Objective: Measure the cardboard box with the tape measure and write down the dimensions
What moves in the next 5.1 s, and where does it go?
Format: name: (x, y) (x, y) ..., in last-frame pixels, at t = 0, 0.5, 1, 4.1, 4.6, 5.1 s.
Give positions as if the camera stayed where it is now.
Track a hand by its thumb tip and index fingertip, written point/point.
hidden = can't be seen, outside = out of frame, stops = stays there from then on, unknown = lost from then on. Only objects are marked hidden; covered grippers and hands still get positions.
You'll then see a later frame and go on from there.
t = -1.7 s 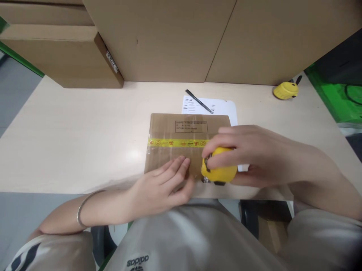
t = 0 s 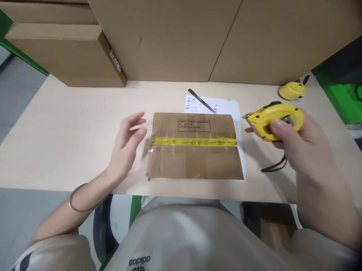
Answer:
small cardboard box with yellow tape: (195, 145) (211, 143) (206, 146) hidden (191, 147) (189, 153)
yellow tape measure: (276, 122) (269, 113) (248, 88) (203, 148) (201, 152) (201, 152)
black pen: (202, 101) (202, 101) (202, 101) (202, 101) (199, 100) (219, 94)
left hand: (144, 130)/(144, 116) (155, 136)/(154, 100) (155, 185)/(148, 120) unknown

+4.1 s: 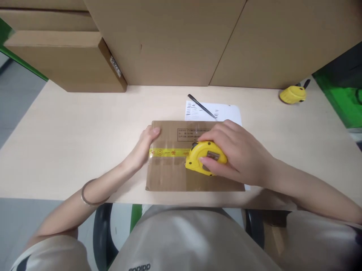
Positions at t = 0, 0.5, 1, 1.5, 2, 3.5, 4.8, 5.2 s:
small cardboard box with yellow tape: hidden (194, 156) (191, 160) stops
black pen: (202, 106) (200, 105) (221, 99) (215, 110) (214, 105) stops
right hand: (199, 157)/(199, 147) (206, 112)/(212, 116) (191, 113)/(202, 114) (188, 125)/(198, 123) (188, 122)/(198, 123) (189, 123)/(200, 123) (194, 122)/(203, 121) (195, 122)/(203, 121)

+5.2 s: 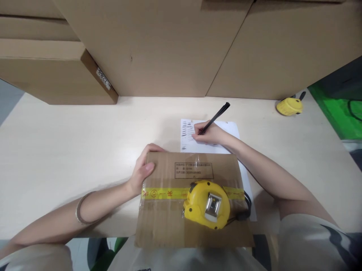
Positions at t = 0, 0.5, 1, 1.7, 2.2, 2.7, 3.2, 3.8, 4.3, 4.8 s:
small cardboard box with yellow tape: (193, 196) (193, 197) (190, 197) (194, 199) (194, 194) (195, 194) (198, 201) (198, 198) (198, 194) (197, 193)
yellow tape measure: (208, 204) (208, 204) (209, 204) (176, 190) (288, 190) (266, 191) (197, 208) (240, 257) (226, 154) (220, 138)
black pen: (214, 119) (204, 122) (207, 142) stops
left hand: (152, 164)/(163, 154) (151, 163)/(153, 139) (132, 175)/(161, 165) (140, 185)/(161, 164) (145, 186)/(156, 161) (146, 186)/(157, 161) (137, 195)/(163, 164) outside/(190, 256) (196, 251)/(225, 245) (200, 259)/(225, 244)
right hand: (193, 137)/(201, 137) (204, 133)/(219, 138) (210, 232)/(207, 171) (185, 197)/(155, 184) (280, 200)/(272, 175) (251, 202)/(243, 179) (200, 209)/(179, 215) (244, 251)/(241, 268) (231, 157)/(211, 156) (224, 127)/(214, 130)

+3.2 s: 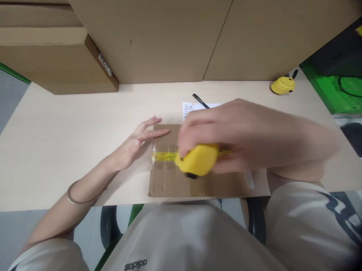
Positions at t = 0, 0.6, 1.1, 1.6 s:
yellow tape measure: (197, 160) (235, 200) (222, 122) (216, 109)
left hand: (147, 154)/(166, 135) (206, 210)/(194, 202) (198, 203)/(223, 194) (202, 209)/(223, 192)
right hand: (200, 156)/(183, 161) (238, 193)/(235, 202) (225, 122)/(208, 125) (219, 97)/(211, 102)

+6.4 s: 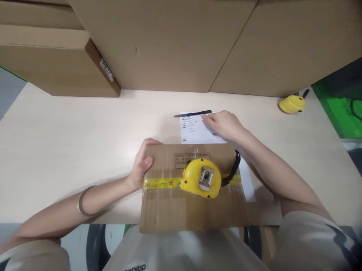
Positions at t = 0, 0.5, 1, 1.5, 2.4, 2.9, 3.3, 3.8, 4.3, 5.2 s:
black pen: (193, 114) (191, 112) (234, 109) (224, 128) (223, 124) (219, 123) (219, 122) (220, 122) stops
right hand: (203, 115)/(209, 128) (190, 115)/(186, 114) (210, 119)/(207, 116) (190, 137)/(200, 132) (188, 134)/(200, 131) (188, 133)/(199, 134) (188, 133)/(200, 132) (188, 132)/(201, 132) stops

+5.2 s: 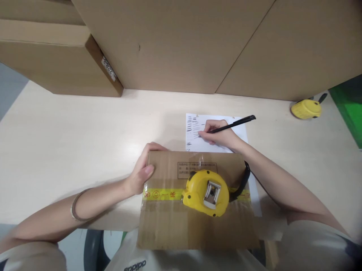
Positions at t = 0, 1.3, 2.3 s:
black pen: (230, 126) (231, 118) (212, 138)
left hand: (152, 167)/(165, 153) (151, 166)/(164, 153) (138, 161)/(163, 163)
right hand: (193, 136)/(208, 135) (200, 129)/(211, 132) (201, 218)/(200, 172)

